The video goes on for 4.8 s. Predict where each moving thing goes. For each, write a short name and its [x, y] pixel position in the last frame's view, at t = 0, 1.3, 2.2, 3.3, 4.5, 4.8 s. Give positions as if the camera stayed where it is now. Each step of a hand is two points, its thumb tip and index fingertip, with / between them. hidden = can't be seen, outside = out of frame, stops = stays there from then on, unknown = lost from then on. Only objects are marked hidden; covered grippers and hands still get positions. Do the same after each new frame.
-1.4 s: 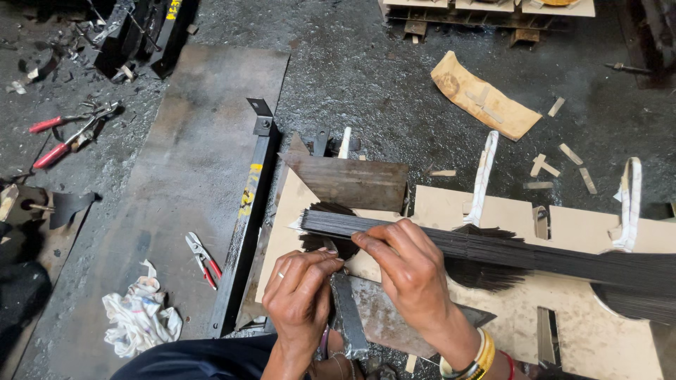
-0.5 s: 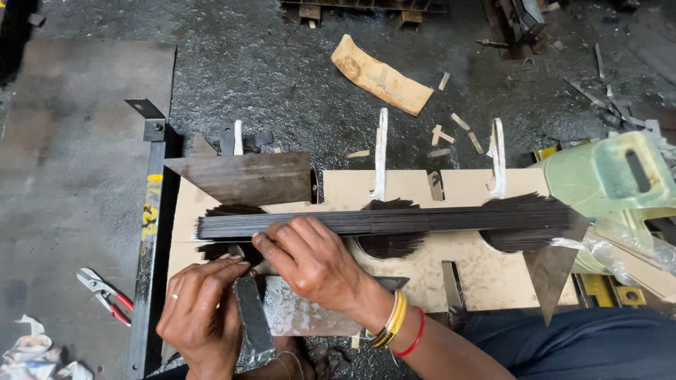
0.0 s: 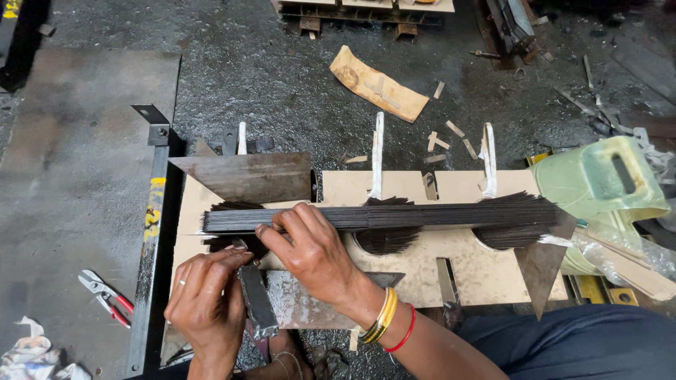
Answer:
knife with taped handle: [254, 291] [290, 286] [295, 280] stops
left hand: [233, 268]/[243, 252] [275, 286]/[269, 274] [266, 267]/[251, 256] [201, 219]/[199, 237] [209, 217]/[204, 236] [217, 214]/[208, 229]
right hand: [277, 244]/[264, 228] [303, 230]/[279, 218] [340, 237]/[318, 215] [408, 227]/[409, 230] [418, 222]/[420, 232] [424, 222]/[426, 237]

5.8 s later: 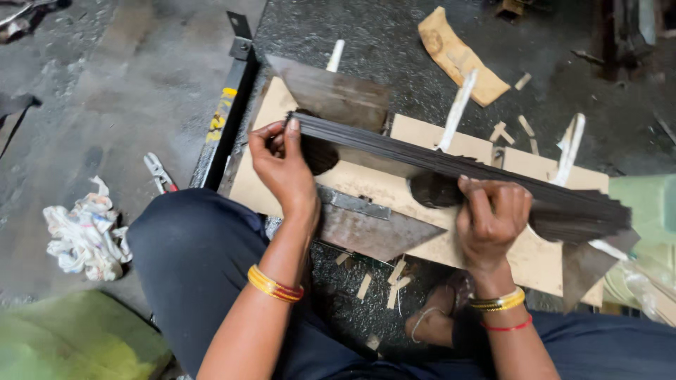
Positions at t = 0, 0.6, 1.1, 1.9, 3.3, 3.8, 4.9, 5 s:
trapezoid steel lamination sheet: [359, 229] [359, 229] [359, 229] [359, 229] [365, 225] [381, 231] [548, 62] [526, 72]
left hand: [293, 122]/[281, 127] [284, 127]/[271, 136] [287, 129]/[273, 138] [339, 177]/[337, 168] [325, 244]/[349, 191] [346, 222]/[375, 186] [383, 207]/[354, 133] [385, 210]/[356, 137]
right hand: [464, 178]/[465, 186] [496, 200]/[505, 183] [465, 187]/[465, 181] [399, 236]/[407, 204] [420, 249]/[428, 216] [420, 258]/[440, 207] [518, 128]/[525, 129] [506, 127]/[518, 135]

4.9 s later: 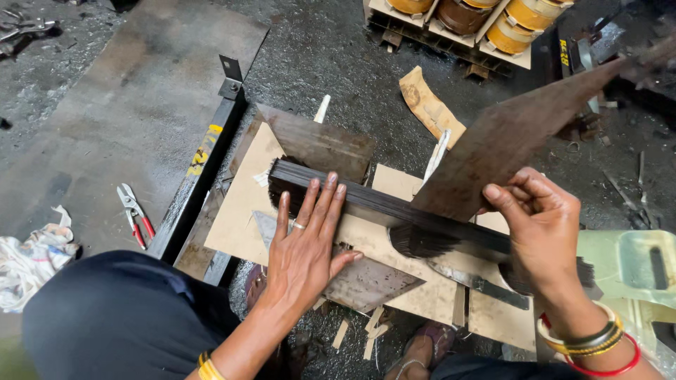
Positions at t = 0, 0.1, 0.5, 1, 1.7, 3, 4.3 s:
trapezoid steel lamination sheet: [512, 137] [494, 144] [452, 155] [421, 163] [360, 190] [341, 197] hidden
left hand: [362, 258]/[337, 185] [364, 261]/[338, 189] [358, 266]/[337, 196] [355, 272]/[338, 199] [300, 219]/[305, 198] [288, 193]/[301, 183] [325, 304]/[354, 248]
right hand: [489, 191]/[494, 192] [478, 189]/[489, 197] [447, 198]/[462, 193] [437, 204]/[451, 192] [409, 212]/[393, 188] [393, 221]/[395, 200] [421, 293]/[400, 267]

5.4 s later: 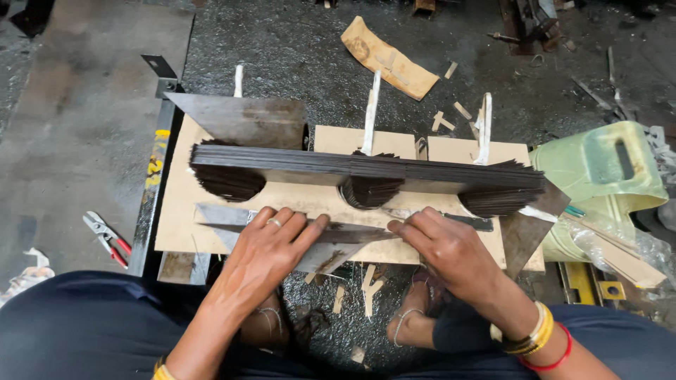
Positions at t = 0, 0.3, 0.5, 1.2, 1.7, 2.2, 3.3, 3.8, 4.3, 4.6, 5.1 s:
knife with taped handle: [452, 221] [439, 222] [448, 228] [486, 197] [474, 202] [471, 195] [475, 182] [445, 242] [433, 278] [451, 291] [500, 267]
trapezoid steel lamination sheet: [317, 232] [297, 214] [295, 163] [286, 124] [305, 110] [290, 100] [281, 105] [293, 126] [255, 179] [255, 188] [283, 156]
left hand: [292, 243]/[320, 213] [271, 222]/[279, 205] [257, 187]/[250, 173] [251, 166]/[238, 151] [247, 160]/[239, 146] [247, 162]/[238, 142] [240, 163]/[231, 142] [260, 166]/[246, 151] [248, 194]/[242, 181] [246, 201]/[242, 186] [259, 181]/[248, 162]
right hand: [416, 249]/[393, 222] [455, 230]/[451, 204] [475, 230]/[457, 208] [489, 193]/[463, 175] [484, 210]/[449, 187] [473, 211]/[450, 194] [497, 172]/[453, 163] [463, 253]/[450, 236] [448, 275]/[442, 260] [477, 286]/[468, 273] [506, 261]/[488, 252]

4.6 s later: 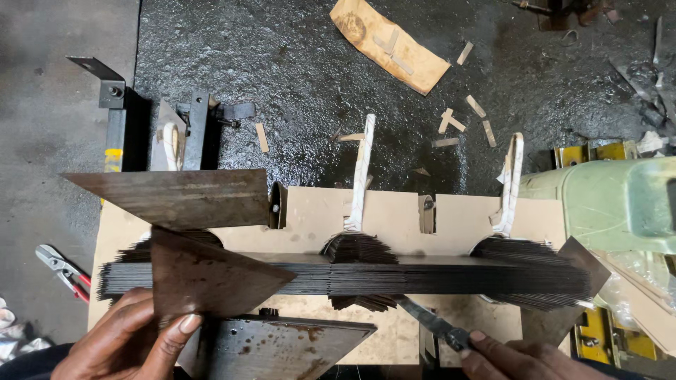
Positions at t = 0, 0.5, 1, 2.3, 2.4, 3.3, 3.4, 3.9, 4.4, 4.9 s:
knife with taped handle: [450, 335] [506, 348] [492, 344] [437, 347] [432, 346] [433, 339] [437, 356] [407, 333] [414, 368] [402, 334]
trapezoid steel lamination sheet: [206, 280] [230, 263] [239, 261] [253, 277] [254, 277] [268, 274] [266, 275] [251, 266] [450, 304] [247, 176]
left hand: [189, 312]/[182, 292] [195, 314]/[175, 293] [199, 315]/[181, 295] [204, 320]/[184, 302] [202, 321]/[183, 302] [208, 325]/[190, 304] [207, 323]/[189, 302] [208, 318]/[188, 298] [357, 326]/[364, 296] [222, 258]/[211, 219]
right hand: [481, 364]/[471, 338] outside/[501, 367] [498, 345]/[497, 332] outside/[444, 347] outside/[451, 350] [435, 340]/[429, 320] [438, 345]/[425, 330] [419, 368]/[413, 350] outside/[407, 354] [407, 364]/[405, 354]

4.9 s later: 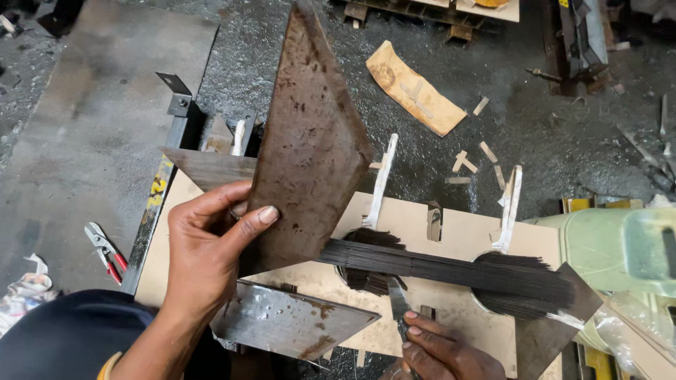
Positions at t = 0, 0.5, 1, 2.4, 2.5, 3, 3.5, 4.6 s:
knife with taped handle: [404, 325] hidden hidden [464, 295] [469, 297] outside [662, 368] [602, 350]
trapezoid steel lamination sheet: [301, 158] [355, 279] [350, 263] [495, 280] [491, 283] [468, 283] stops
left hand: [273, 216]/[269, 188] [367, 245]/[365, 224] [374, 224]/[372, 201] [420, 272]/[443, 258] [421, 272]/[444, 257] [419, 272]/[448, 263] [425, 282]/[458, 266] [435, 285]/[458, 271]

